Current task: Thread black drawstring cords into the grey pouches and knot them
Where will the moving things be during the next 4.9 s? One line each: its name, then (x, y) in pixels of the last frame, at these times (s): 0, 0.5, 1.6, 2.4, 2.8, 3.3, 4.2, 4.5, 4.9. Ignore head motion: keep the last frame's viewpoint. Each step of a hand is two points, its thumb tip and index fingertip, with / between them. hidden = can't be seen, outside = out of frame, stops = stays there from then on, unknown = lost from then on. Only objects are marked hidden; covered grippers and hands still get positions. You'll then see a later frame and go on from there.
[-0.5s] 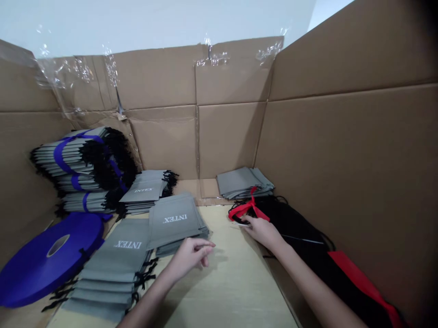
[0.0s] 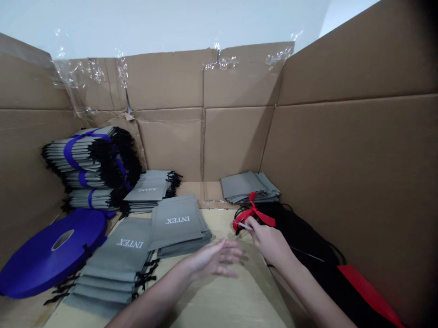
long thin threading needle with white tips: (281, 243) (266, 269) (219, 240) (225, 246) (230, 241) (234, 247) (242, 240) (241, 241) (246, 244)
black drawstring cord: hidden (229, 256) (203, 253) (198, 252) (196, 253) (193, 253) (203, 258) stops
black drawstring cord: hidden (230, 258) (200, 249) (192, 249) (188, 252) (190, 254) (194, 258) stops
left hand: (225, 236)/(238, 244) (200, 217)/(199, 222) (187, 225)/(189, 228) (188, 225)/(190, 231) (187, 225)/(187, 230) (199, 232)/(203, 239) (198, 239)/(198, 230) (198, 237)/(198, 230) (196, 235)/(193, 235)
right hand: (252, 228)/(247, 226) (244, 262)/(235, 265) (199, 232)/(191, 223) (199, 238)/(191, 232) (204, 246)/(192, 241) (196, 249)/(192, 246) (214, 236)/(214, 236) (214, 237)/(213, 238) (213, 238)/(213, 241)

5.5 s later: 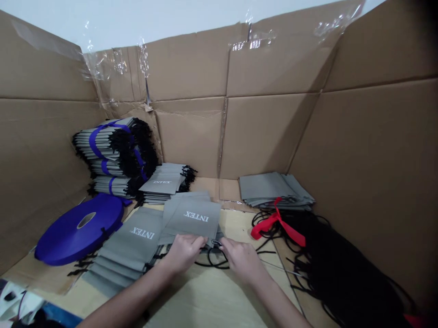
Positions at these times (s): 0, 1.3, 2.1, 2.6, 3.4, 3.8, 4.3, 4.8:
long thin threading needle with white tips: (264, 261) (262, 268) stops
left hand: (201, 242)/(203, 246) (201, 245)/(201, 252) (201, 244)/(200, 252) (201, 244)/(200, 252) (200, 244)/(198, 252) (199, 245)/(198, 253) (201, 246)/(202, 247) (199, 243)/(212, 243)
right hand: (224, 246)/(223, 250) (221, 249)/(219, 252) (221, 250)/(215, 247) (222, 250)/(214, 245) (220, 249)/(214, 243) (220, 249)/(214, 242) (220, 250)/(215, 243) (220, 251)/(215, 246)

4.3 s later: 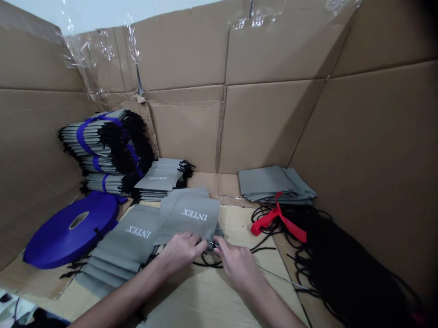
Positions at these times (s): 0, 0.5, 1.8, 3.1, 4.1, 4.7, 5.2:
left hand: (199, 245)/(201, 246) (197, 241)/(211, 241) (202, 246)/(208, 243) (202, 248)/(209, 242) (200, 241)/(203, 240) (199, 241)/(204, 242) (201, 245)/(210, 242)
right hand: (219, 248)/(214, 240) (219, 249)/(214, 243) (221, 250)/(211, 243) (224, 247)/(221, 253) (228, 248)/(219, 246) (229, 251)/(218, 247) (233, 259)/(217, 246)

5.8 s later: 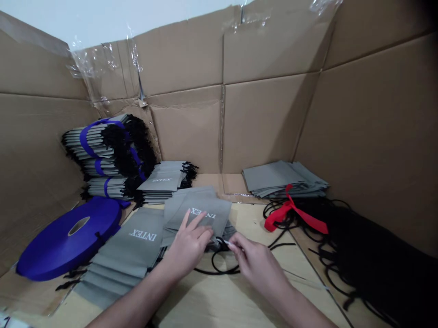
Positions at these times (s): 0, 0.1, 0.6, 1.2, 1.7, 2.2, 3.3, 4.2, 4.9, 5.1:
long thin threading needle with white tips: (282, 270) (282, 267) (284, 268) (254, 251) (234, 240) (237, 220) (220, 218) (225, 221) stops
black drawstring cord: (218, 270) (217, 272) (217, 279) (227, 275) (230, 264) (237, 247) (258, 243) (266, 241) stops
grey INTEX pouch: (201, 218) (201, 221) (202, 226) (195, 223) (195, 222) (201, 216) (218, 223) (223, 227) stops
left hand: (208, 236)/(214, 236) (210, 238)/(214, 239) (210, 246)/(221, 246) (206, 237)/(211, 239) (208, 238)/(215, 234) (178, 208)/(182, 209) (185, 212)/(187, 210) (189, 221)/(187, 222) (188, 216)/(188, 218) (191, 215)/(188, 222)
right hand: (234, 243)/(228, 246) (231, 243)/(229, 253) (242, 253)/(225, 249) (238, 243)/(238, 251) (245, 239)/(242, 248) (264, 224)/(250, 225) (251, 225)/(254, 235) (257, 227)/(264, 234) (253, 222)/(263, 230) (254, 222)/(265, 231)

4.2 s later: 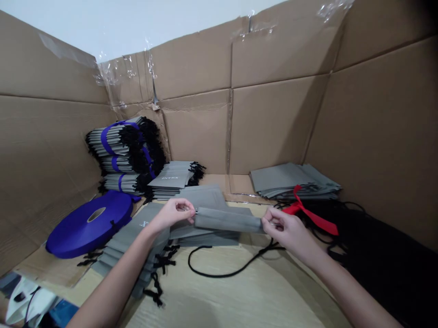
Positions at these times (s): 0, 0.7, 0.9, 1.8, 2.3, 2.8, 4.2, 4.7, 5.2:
long thin threading needle with white tips: (229, 214) (227, 214) (229, 213) (231, 211) (228, 213) (230, 212) (238, 208) (236, 208) (230, 209)
black drawstring cord: (269, 234) (269, 234) (271, 234) (272, 232) (270, 233) (275, 233) (261, 215) (261, 216) (252, 216)
grey INTEX pouch: (228, 220) (227, 217) (228, 217) (230, 214) (228, 216) (232, 216) (240, 213) (240, 215) (231, 213)
left hand: (196, 213)/(193, 214) (195, 206)/(194, 210) (197, 206)/(195, 213) (202, 211)/(193, 209) (191, 213)/(195, 209) (194, 214)/(199, 211) (179, 209)/(189, 200) (192, 205)/(191, 207) (198, 213)/(200, 214)
right hand: (261, 221)/(268, 228) (257, 216)/(267, 225) (257, 216)/(269, 225) (258, 216)/(269, 225) (256, 217)/(269, 226) (258, 216)/(272, 225) (267, 212)/(279, 221) (266, 214)/(280, 225) (258, 214)/(269, 224)

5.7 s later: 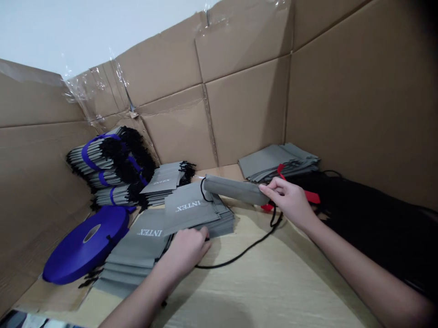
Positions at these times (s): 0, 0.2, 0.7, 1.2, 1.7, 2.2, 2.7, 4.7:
long thin threading needle with white tips: (231, 182) (228, 186) (225, 193) (217, 200) (217, 204) (218, 199) (217, 204) (253, 204)
black drawstring cord: (203, 191) (200, 194) (197, 198) (189, 210) (191, 214) (194, 208) (192, 215) (263, 223)
black drawstring cord: (231, 261) (233, 259) (229, 269) (221, 237) (219, 241) (221, 241) (221, 241) (203, 240)
grey INTEX pouch: (235, 190) (232, 194) (229, 199) (224, 207) (225, 210) (227, 206) (226, 212) (220, 217)
left hand: (210, 241)/(207, 238) (206, 244)/(205, 242) (190, 214)/(192, 220) (178, 202)/(178, 205) (177, 207)/(174, 200) (179, 212)/(177, 206) (178, 211)/(177, 204) (205, 218)/(198, 226)
right hand: (261, 186)/(269, 195) (257, 189)/(269, 198) (253, 194)/(264, 201) (247, 199)/(258, 207) (246, 201)/(260, 208) (247, 199)/(264, 207) (246, 201)/(263, 209) (262, 189)/(260, 196)

